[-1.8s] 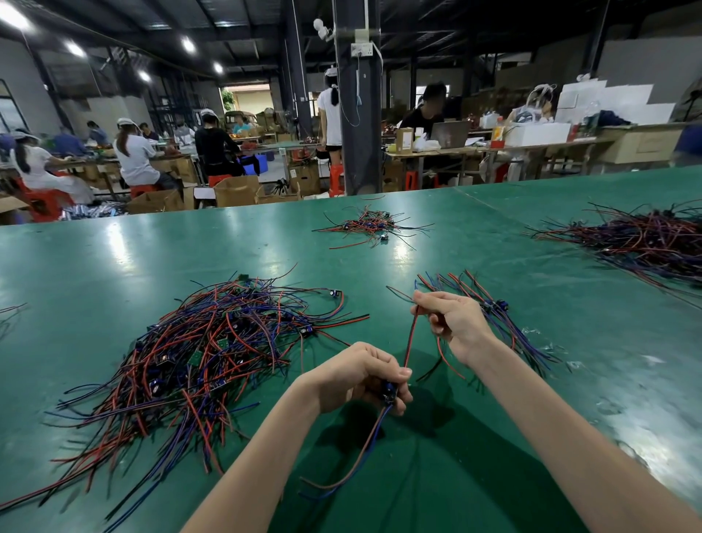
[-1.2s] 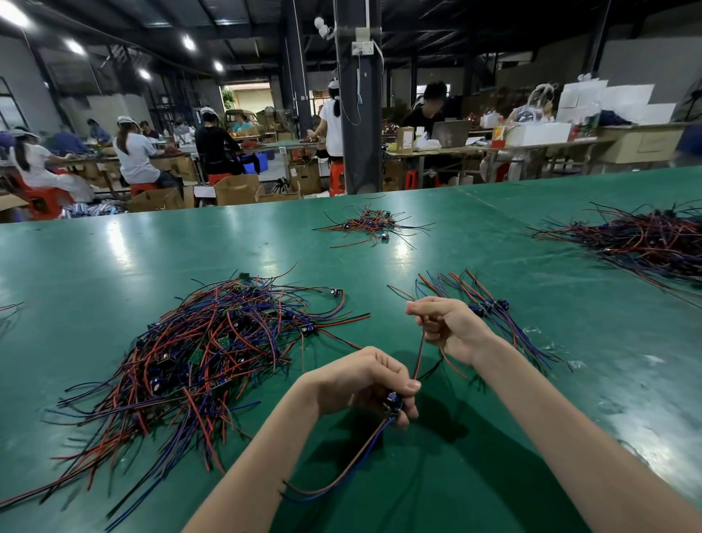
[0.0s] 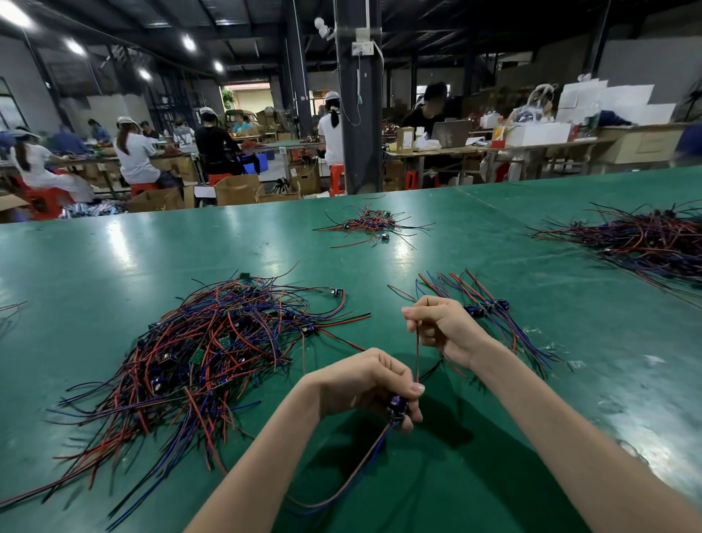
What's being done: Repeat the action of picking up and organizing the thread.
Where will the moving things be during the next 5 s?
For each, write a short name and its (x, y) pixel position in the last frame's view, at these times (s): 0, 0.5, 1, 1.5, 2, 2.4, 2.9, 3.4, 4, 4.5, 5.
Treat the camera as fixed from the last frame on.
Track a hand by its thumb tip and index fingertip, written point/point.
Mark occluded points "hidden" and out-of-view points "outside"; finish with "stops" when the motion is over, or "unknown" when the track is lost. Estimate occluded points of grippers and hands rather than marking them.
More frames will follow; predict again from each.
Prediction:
small circuit module with red, black and blue wires: (397, 408) (394, 395) (348, 332) (362, 319) (359, 316) (358, 317) (357, 317) (348, 313) (316, 298) (299, 294) (303, 296)
left hand: (420, 392)/(409, 403) (415, 377)/(406, 389) (355, 310)/(357, 324) (376, 325)/(373, 330) (370, 318)/(374, 331) (374, 332)/(371, 327) (373, 329)/(370, 325) (366, 322)/(360, 319) (336, 304)/(328, 301) (321, 295)/(313, 298) (320, 295)/(317, 304)
right hand: (399, 312)/(417, 314) (406, 299)/(417, 305) (354, 350)/(359, 361) (364, 344)/(364, 345) (362, 346)/(358, 347) (364, 345)/(360, 353) (362, 348)/(359, 353) (359, 351)/(358, 356) (348, 358)/(355, 366) (344, 363)/(355, 382) (340, 374)/(347, 374)

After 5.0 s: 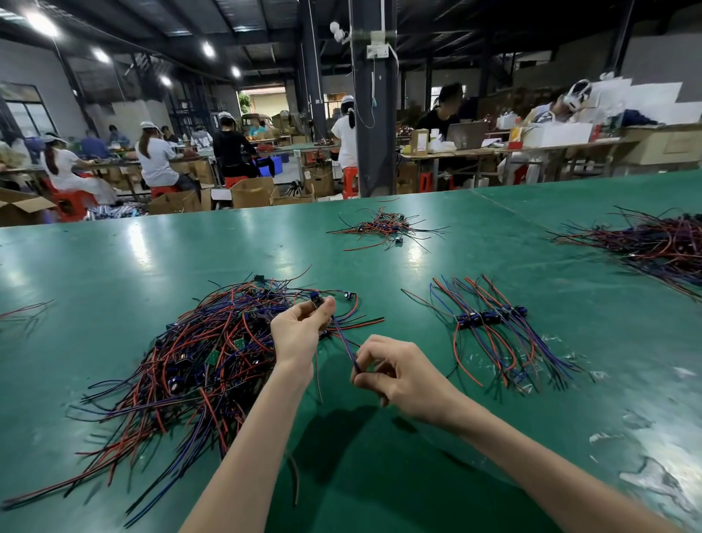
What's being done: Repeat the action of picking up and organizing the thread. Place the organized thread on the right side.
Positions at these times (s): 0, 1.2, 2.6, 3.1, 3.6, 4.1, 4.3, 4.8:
small circuit module with red, black and blue wires: (316, 299) (310, 304) (369, 303) (414, 303) (430, 329) (445, 327) stops
small circuit module with red, black and blue wires: hidden hidden hidden (324, 332) (322, 335) (322, 338) (326, 339) (383, 342)
left hand: (333, 299)/(330, 307) (323, 302)/(323, 308) (382, 310)/(381, 316) (395, 320)/(394, 317) (336, 347)/(348, 321) (327, 347)/(336, 333) (335, 339)/(344, 332) (380, 308)/(378, 309)
right hand: (353, 379)/(360, 379) (347, 380)/(359, 389) (377, 337)/(366, 360) (425, 315)/(428, 328) (415, 335)/(419, 317) (426, 329)/(436, 333) (420, 326)/(425, 321) (390, 355)/(370, 337)

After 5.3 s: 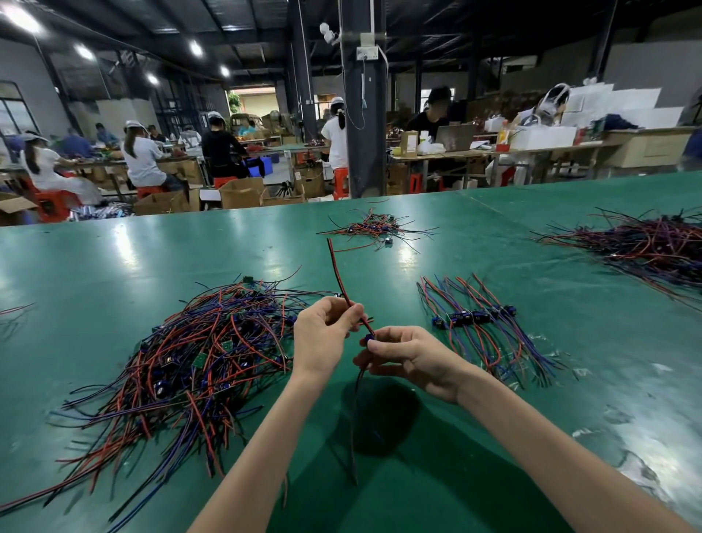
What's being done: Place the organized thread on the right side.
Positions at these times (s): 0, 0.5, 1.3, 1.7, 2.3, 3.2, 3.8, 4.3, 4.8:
small circuit module with red, black and blue wires: (371, 342) (371, 353) (382, 357) (382, 357) (379, 360) (377, 375) (378, 380) stops
left hand: (360, 306)/(359, 311) (365, 313)/(367, 319) (377, 320)/(371, 324) (375, 319)/(368, 325) (354, 313)/(352, 313) (329, 301)/(326, 304) (325, 300)/(321, 303) (312, 297)/(316, 300) (310, 293)/(318, 306)
right hand: (366, 347)/(359, 345) (362, 338)/(356, 352) (375, 342)/(375, 361) (374, 342)/(370, 364) (371, 346)/(373, 365) (365, 363)/(372, 382) (365, 371)/(375, 388) stops

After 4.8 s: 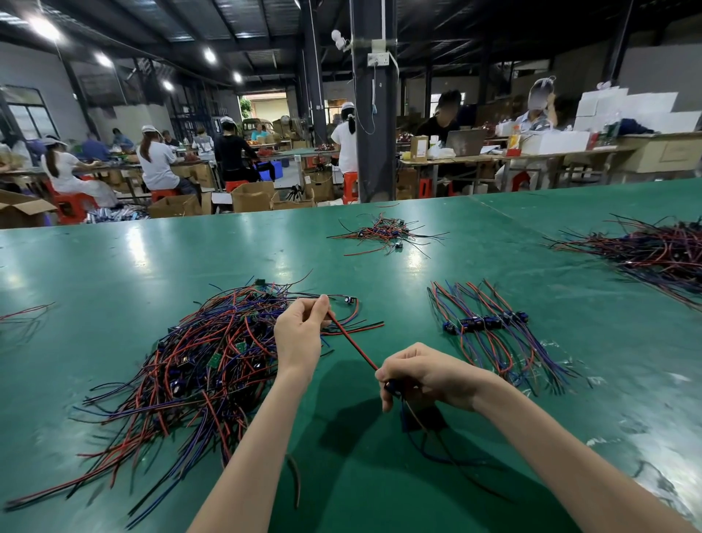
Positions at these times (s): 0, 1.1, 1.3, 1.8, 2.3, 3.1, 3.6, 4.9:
small circuit module with red, black and blue wires: (394, 386) (390, 375) (391, 367) (387, 382) (388, 389) (406, 334) (399, 322) (364, 310)
left hand: (323, 296)/(330, 309) (334, 295)/(345, 304) (366, 315)/(371, 321) (349, 316)/(356, 323) (317, 299)/(323, 305) (414, 352)/(421, 355) (408, 340)/(415, 343) (375, 321)/(380, 325)
right hand: (377, 376)/(388, 394) (377, 362)/(384, 382) (380, 351)/(383, 372) (373, 368)/(384, 385) (373, 373)/(383, 394) (399, 314)/(391, 326) (397, 325)/(388, 318) (375, 356)/(380, 360)

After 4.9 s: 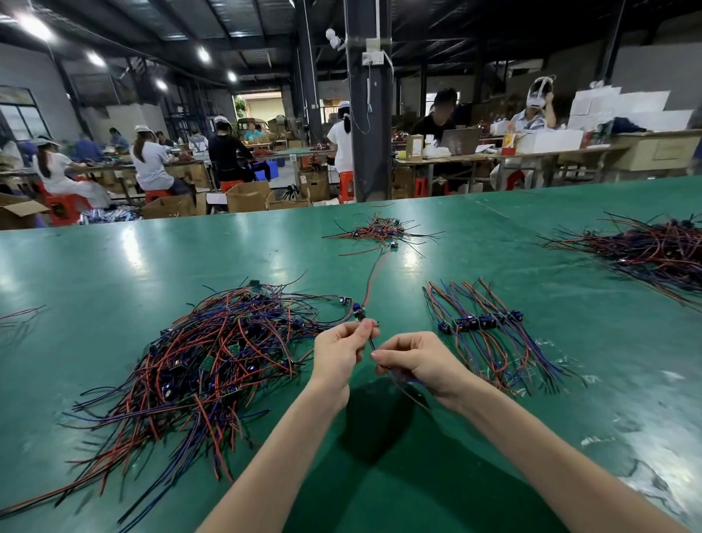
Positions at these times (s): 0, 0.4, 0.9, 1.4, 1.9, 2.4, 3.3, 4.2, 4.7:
small circuit module with red, black and blue wires: (359, 311) (312, 301) (317, 300) (333, 299) (353, 307) (346, 304) (333, 308) (325, 305) (324, 299)
left hand: (369, 322)/(375, 326) (324, 310)/(328, 310) (330, 308)/(334, 308) (344, 307)/(350, 308) (366, 317)/(370, 320) (358, 315)/(363, 317) (346, 319)/(350, 319) (338, 316)/(343, 316) (337, 310)/(341, 311)
right hand: (369, 357)/(374, 361) (356, 387)/(354, 379) (371, 379)/(364, 372) (374, 353)/(358, 369) (370, 369)/(364, 373) (372, 370)/(363, 371) (375, 381)/(366, 385) (386, 385)/(369, 383) (381, 379)/(369, 385)

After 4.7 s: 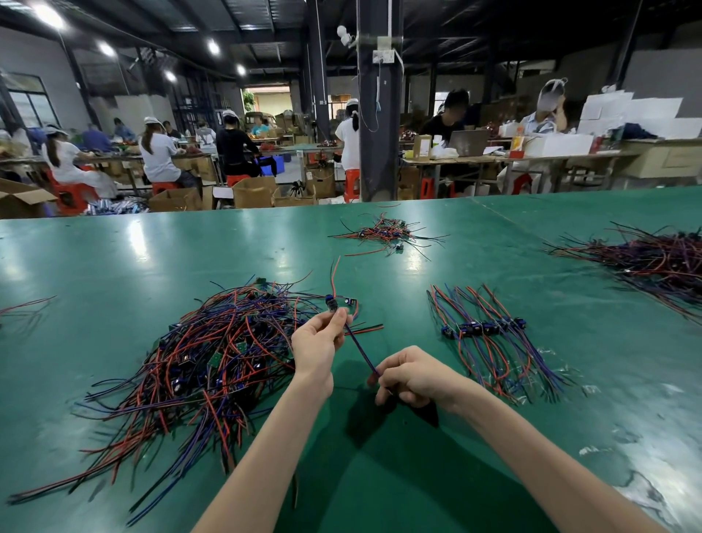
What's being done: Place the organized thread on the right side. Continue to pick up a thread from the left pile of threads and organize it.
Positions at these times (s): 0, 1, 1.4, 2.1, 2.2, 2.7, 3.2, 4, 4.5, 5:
small circuit module with red, black and blue wires: (331, 302) (378, 328) (388, 331) (438, 335) (441, 334) (456, 332) (464, 332) stops
small circuit module with curved red and black wires: (350, 302) (350, 302) (350, 302) (350, 302) (350, 302) (350, 302) (350, 302) (365, 286) (398, 316) (408, 308)
left hand: (343, 312)/(347, 314) (385, 341)/(390, 343) (391, 352)/(398, 347) (348, 342)/(351, 331) (335, 341)/(337, 326) (317, 353)/(328, 332) (353, 322)/(349, 312) (361, 302)/(361, 300) (382, 323)/(380, 322) (355, 348)/(357, 344)
right hand: (385, 382)/(373, 387) (372, 372)/(386, 391) (385, 360)/(390, 361) (433, 339)/(441, 331) (421, 342)/(428, 328) (422, 339)/(437, 336) (395, 350)/(402, 343) (389, 349)/(391, 345) (400, 314)/(383, 329) (407, 313)/(401, 317)

